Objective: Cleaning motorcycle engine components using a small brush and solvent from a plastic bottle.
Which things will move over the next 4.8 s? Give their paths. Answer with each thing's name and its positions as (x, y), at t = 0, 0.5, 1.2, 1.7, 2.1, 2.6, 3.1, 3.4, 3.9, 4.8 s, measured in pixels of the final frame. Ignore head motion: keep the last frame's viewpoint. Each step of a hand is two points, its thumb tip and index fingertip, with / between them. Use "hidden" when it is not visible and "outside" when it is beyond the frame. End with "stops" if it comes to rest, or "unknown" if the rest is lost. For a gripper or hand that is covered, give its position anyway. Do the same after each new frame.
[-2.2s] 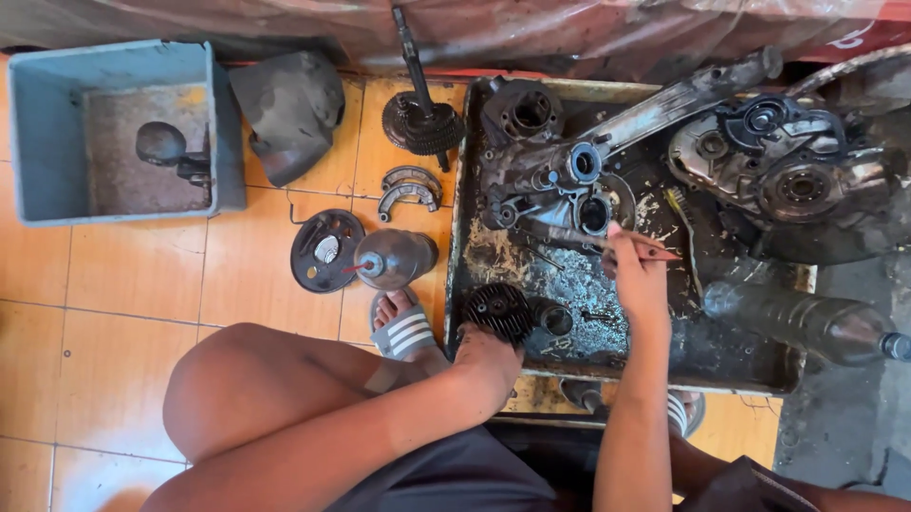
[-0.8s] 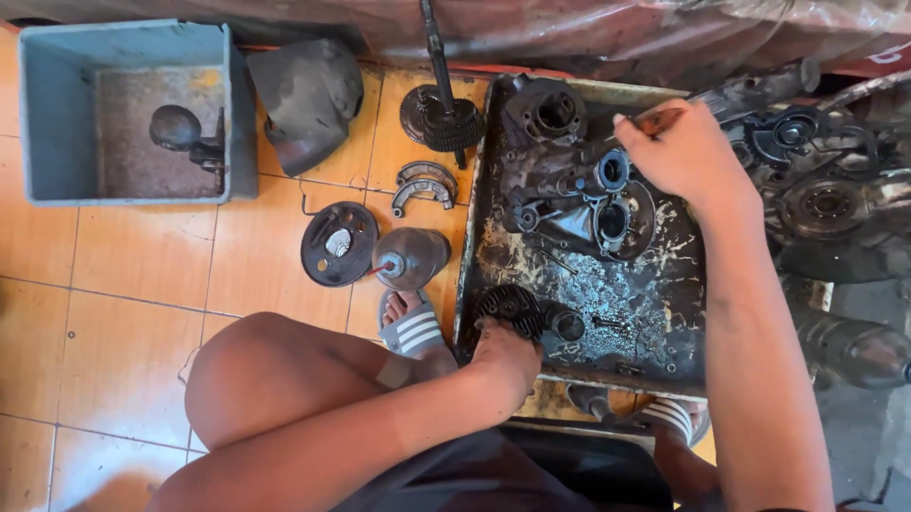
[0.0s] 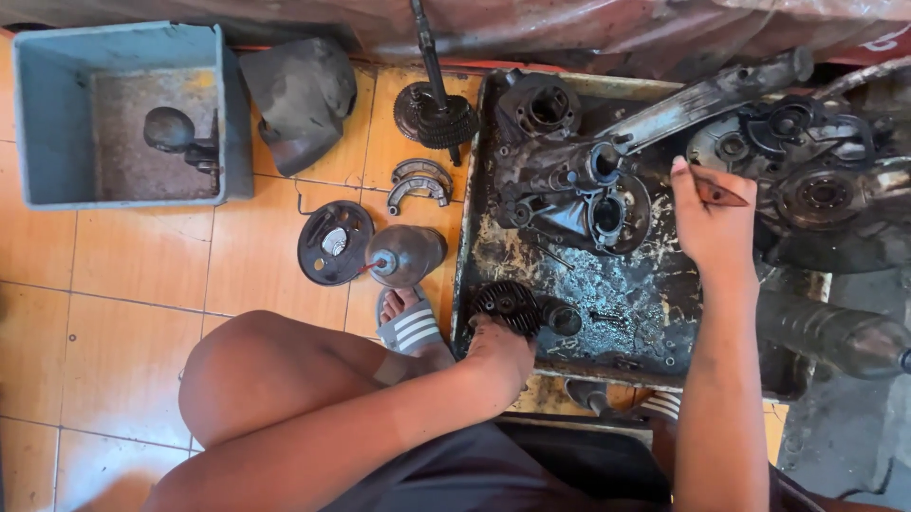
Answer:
small red-handled paintbrush: (686, 178) (654, 202) (637, 230) (564, 246) (564, 235) (558, 251) (557, 235) (557, 235) (560, 226) (563, 224)
left hand: (505, 365)/(531, 342) (518, 382)/(517, 351) (521, 380)/(520, 351) (529, 357)/(518, 350) (526, 361)/(530, 351) (516, 372)/(522, 355) (515, 376)/(527, 347) (517, 374)/(525, 349) (520, 375)/(521, 353) (528, 353)/(515, 343)
right hand: (681, 160)/(692, 211) (663, 186)/(648, 210) (626, 212)/(629, 252) (557, 245)/(579, 265) (557, 247)/(572, 267) (555, 244)/(565, 271) (557, 236)/(569, 264) (557, 236)/(568, 265) (548, 231)/(561, 258) (559, 216)/(563, 255)

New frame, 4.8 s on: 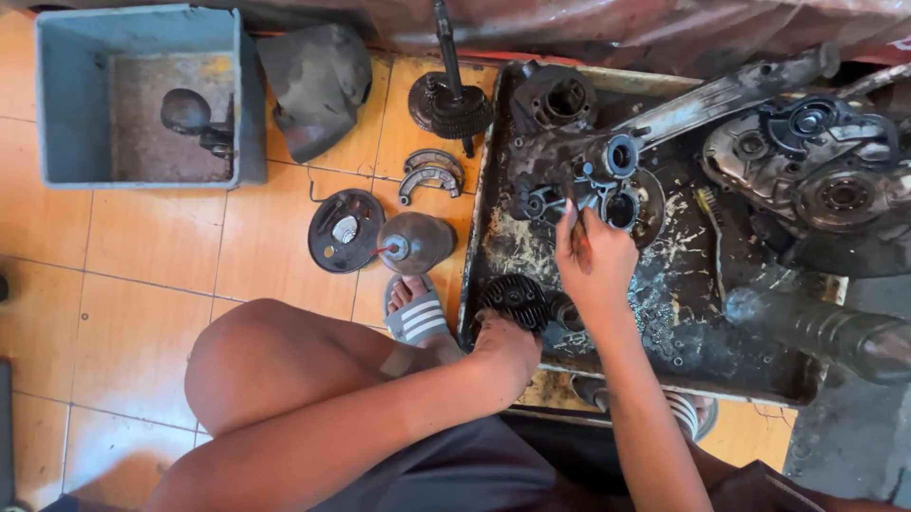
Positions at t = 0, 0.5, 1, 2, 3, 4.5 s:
small red-handled paintbrush: (575, 216) (560, 215) (585, 205) (604, 223) (598, 228) (597, 238)
left hand: (535, 347)/(522, 337) (516, 371)/(525, 347) (520, 369)/(522, 352) (519, 363)/(531, 348) (539, 366)/(538, 347) (527, 358)/(540, 342)
right hand: (571, 208)/(574, 247) (560, 208)/(559, 245) (574, 205)/(580, 244) (594, 217)/(603, 241) (595, 221)/(585, 241) (589, 229)/(589, 264)

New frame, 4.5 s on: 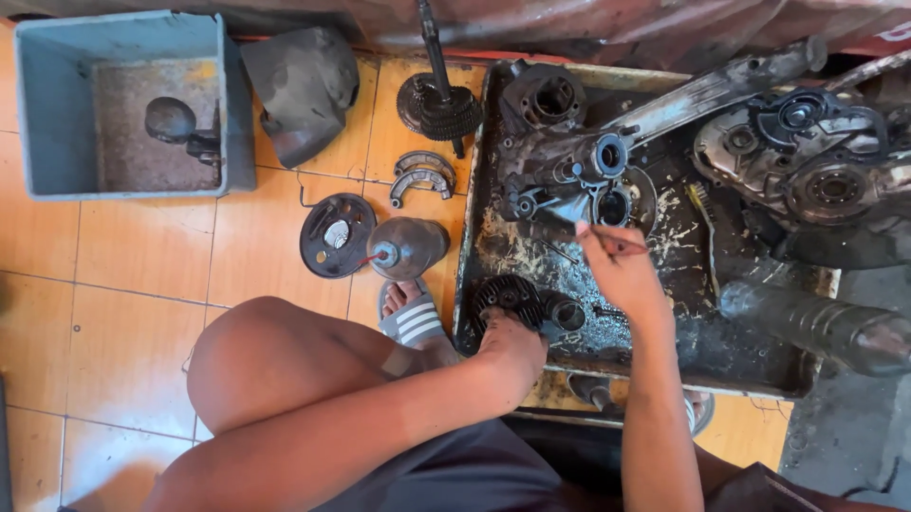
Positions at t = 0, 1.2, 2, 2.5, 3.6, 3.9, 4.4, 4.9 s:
small red-handled paintbrush: (589, 236) (585, 238) (579, 230) (611, 226) (633, 319) (671, 321) (696, 325) (711, 327)
plastic solvent bottle with red nozzle: (407, 247) (407, 247) (407, 247) (421, 226) (582, 327) (616, 335) (635, 337) (645, 337)
left hand: (523, 357)/(535, 341) (506, 359)/(503, 348) (446, 300)/(407, 271) (442, 260)/(404, 213) (592, 329)/(550, 283) (602, 299)/(553, 271) (589, 270)/(565, 277) (595, 263)/(577, 278)
right hand: (581, 228)/(582, 262) (577, 225)/(583, 264) (569, 225)/(571, 247) (610, 217)/(598, 251) (585, 298)/(586, 329) (627, 302)/(637, 328) (656, 311)/(662, 334) (665, 312)/(675, 335)

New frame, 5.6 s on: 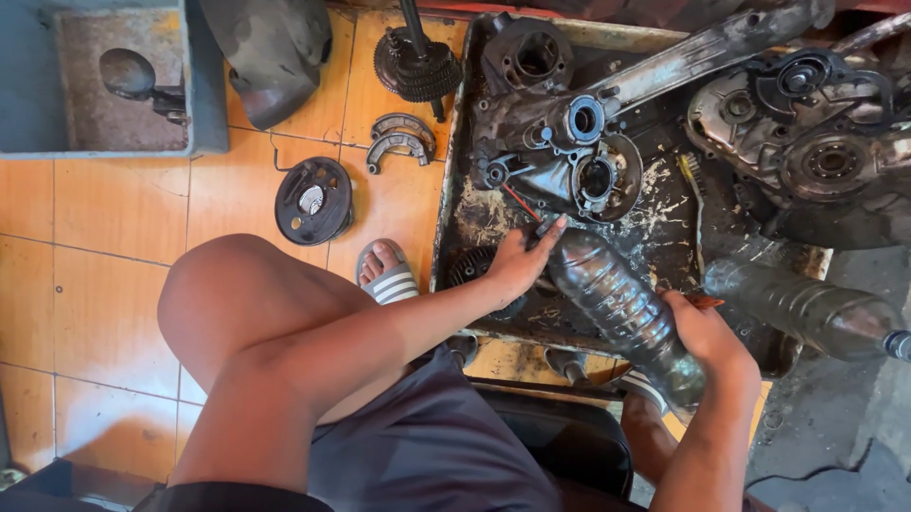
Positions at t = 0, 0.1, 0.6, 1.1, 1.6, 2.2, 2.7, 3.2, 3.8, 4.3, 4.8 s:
small red-handled paintbrush: (695, 302) (698, 302) (705, 304) (702, 304) (709, 306) (692, 305) (618, 278) (546, 202) (551, 191) (540, 191) (565, 199)
plastic solvent bottle with red nozzle: (621, 310) (622, 311) (630, 311) (623, 313) (630, 313) (614, 310) (555, 298) (402, 224) (384, 193) (371, 196) (362, 202)
left hand: (564, 221)/(550, 248) (564, 221)/(548, 246) (568, 219)/(550, 248) (560, 224)/(545, 250) (573, 223)/(537, 234) (582, 261)/(539, 237) (556, 328)/(551, 246) (415, 265)/(402, 193) (404, 227)/(376, 164) (393, 240)/(350, 169) (374, 244)/(334, 194)
right hand: (669, 287)/(660, 308) (670, 287)/(664, 306) (675, 288)/(667, 312) (671, 287)/(677, 309) (678, 291)/(669, 302) (658, 289)/(647, 306) (577, 265)/(591, 282) (556, 194)/(535, 232) (536, 181)/(527, 209) (529, 182)/(516, 218) (554, 192)/(554, 238)

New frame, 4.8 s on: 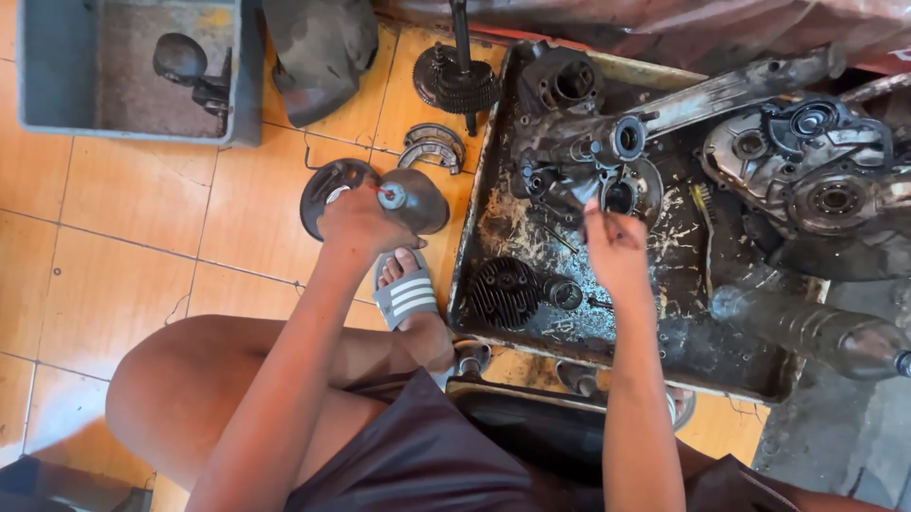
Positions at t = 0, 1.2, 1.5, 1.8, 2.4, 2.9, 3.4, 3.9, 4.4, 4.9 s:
small red-handled paintbrush: (599, 213) (606, 226) (593, 221) (591, 224) (602, 215) (573, 214) (569, 207) (578, 199) (610, 195) (598, 210)
left hand: (416, 242)/(377, 191) (481, 324)/(482, 279) (486, 325)/(487, 281) (487, 327)/(491, 283) (493, 333)/(502, 286) (501, 334)/(510, 289) (499, 339)/(509, 296) stops
right hand: (590, 206)/(586, 250) (594, 213)/(583, 256) (592, 214)/(586, 258) (595, 212)/(586, 258) (585, 210)/(578, 244) (563, 200)/(570, 246) (560, 197)/(564, 244) (575, 196)/(579, 217) (616, 194)/(606, 226) (598, 201)/(584, 232)

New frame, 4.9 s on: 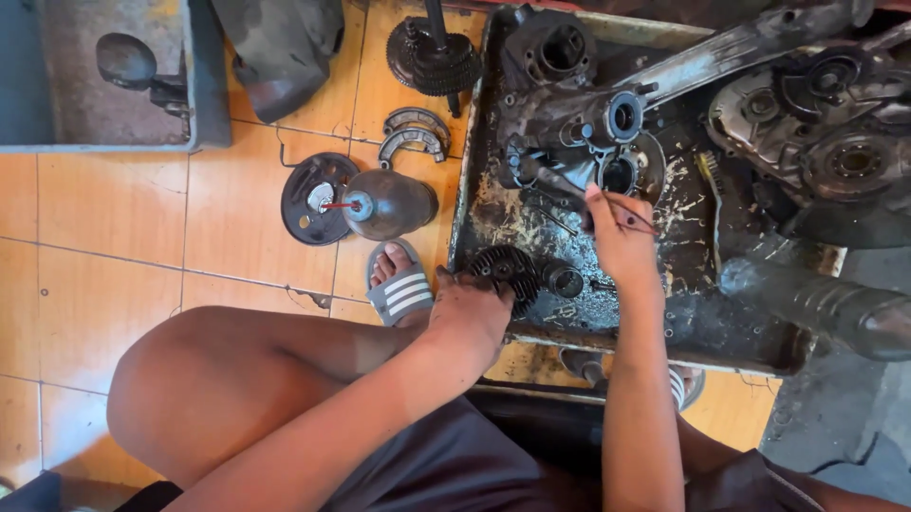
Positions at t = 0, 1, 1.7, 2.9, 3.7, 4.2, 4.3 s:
small red-handled paintbrush: (594, 199) (582, 180) (588, 189) (565, 188) (557, 194) (575, 211) (589, 201)
left hand: (492, 338)/(500, 297) (489, 336)/(504, 300) (484, 336)/(509, 299) (516, 311)/(511, 298) (516, 319)/(515, 313) (518, 319)/(512, 305) (519, 323)/(513, 305)
right hand: (592, 190)/(579, 223) (573, 173)/(572, 216) (578, 179)/(585, 231) (568, 176)/(557, 228) (560, 185)/(555, 235) (565, 194)/(569, 235) (573, 189)/(580, 235)

